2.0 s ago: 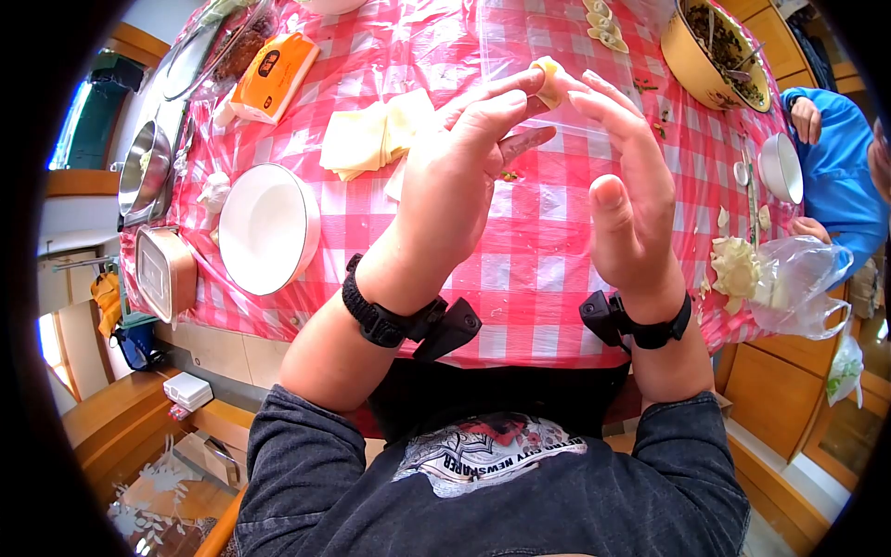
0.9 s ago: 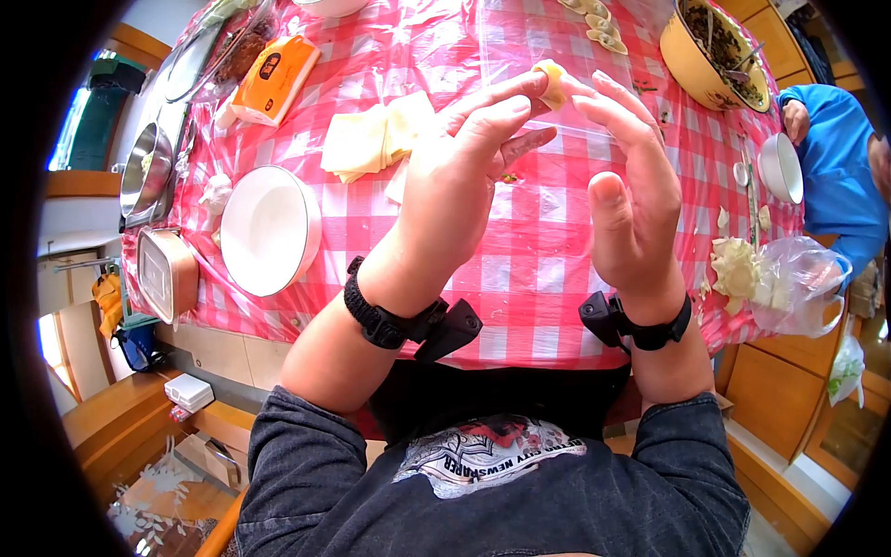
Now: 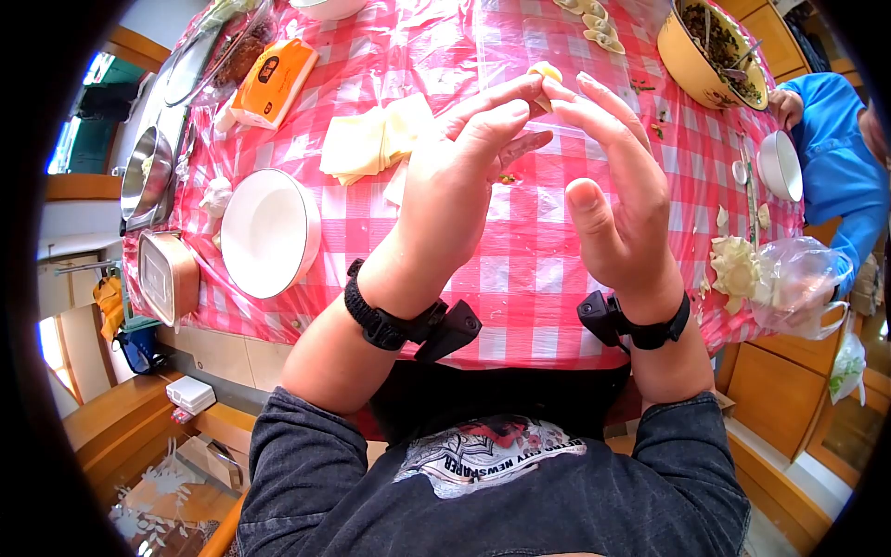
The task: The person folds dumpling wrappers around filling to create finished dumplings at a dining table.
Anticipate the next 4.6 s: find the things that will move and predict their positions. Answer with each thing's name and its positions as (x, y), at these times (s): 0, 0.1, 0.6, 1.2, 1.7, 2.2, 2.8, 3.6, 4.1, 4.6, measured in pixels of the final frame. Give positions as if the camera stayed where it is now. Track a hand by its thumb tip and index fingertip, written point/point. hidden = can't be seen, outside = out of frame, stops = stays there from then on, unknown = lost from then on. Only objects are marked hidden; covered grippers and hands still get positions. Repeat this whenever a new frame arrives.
right hand: (556, 184)/(559, 106) (556, 185)/(559, 106) (555, 187)/(558, 108) (563, 184)/(564, 106) (567, 187)/(568, 107) (585, 182)/(580, 103) (578, 185)/(572, 104) (564, 187)/(561, 108) stops

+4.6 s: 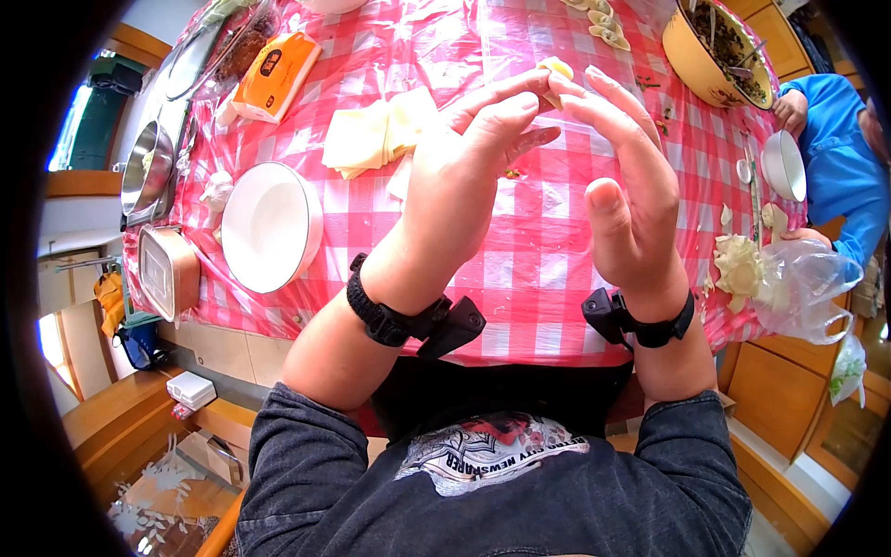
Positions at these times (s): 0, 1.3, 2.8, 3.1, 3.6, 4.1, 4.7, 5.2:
folded dumpling: (557, 74) (555, 82) (554, 85) (548, 80) (581, 102) (593, 96) (597, 108) (599, 117)
left hand: (513, 95)/(549, 74) (503, 90)/(546, 71) (504, 91)/(540, 70) (506, 77)/(537, 65) (550, 73)/(571, 82) (607, 69)/(593, 78) (618, 112)/(596, 107) (611, 100)/(596, 93)
right hand: (578, 182)/(569, 101) (575, 181)/(574, 102) (709, 183)/(653, 101) (767, 178)/(713, 89) (789, 160)/(753, 88) (811, 168)/(766, 90) (799, 161)/(753, 82) (792, 153)/(745, 83)

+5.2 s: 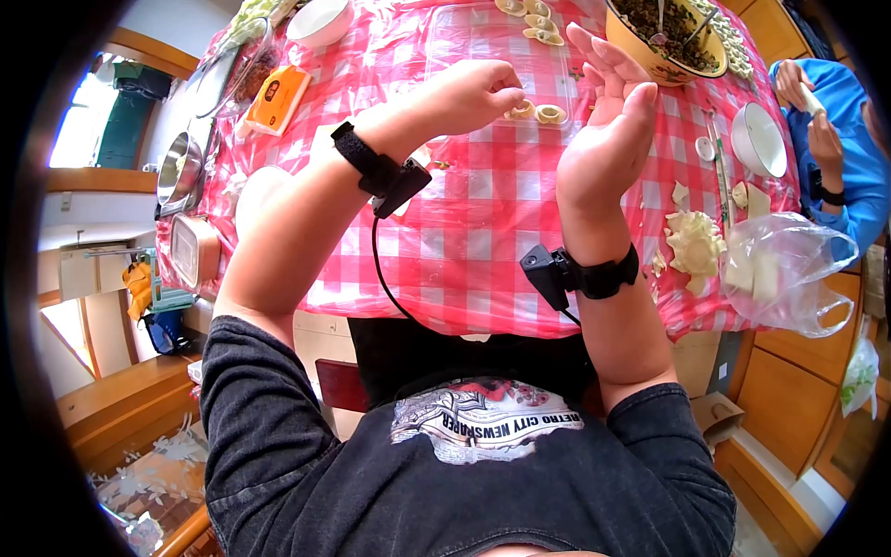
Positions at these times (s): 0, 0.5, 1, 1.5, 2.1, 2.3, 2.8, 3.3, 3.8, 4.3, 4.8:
left hand: (520, 92)/(514, 89) (514, 89)/(526, 79) (504, 74)/(517, 66) (342, 105)/(364, 88) (357, 210)/(360, 209) (351, 210)/(356, 208) (320, 212)/(338, 214) (314, 218)/(333, 220) stops
right hand: (658, 87)/(594, 37) (656, 86)/(594, 40) (654, 85)/(593, 40) (590, 65)/(563, 44) (438, 104)/(444, 98) (373, 165)/(384, 143) (339, 166)/(325, 140) (335, 170)/(322, 145) (333, 164)/(323, 150) (326, 160)/(320, 145) (327, 155)/(326, 144)

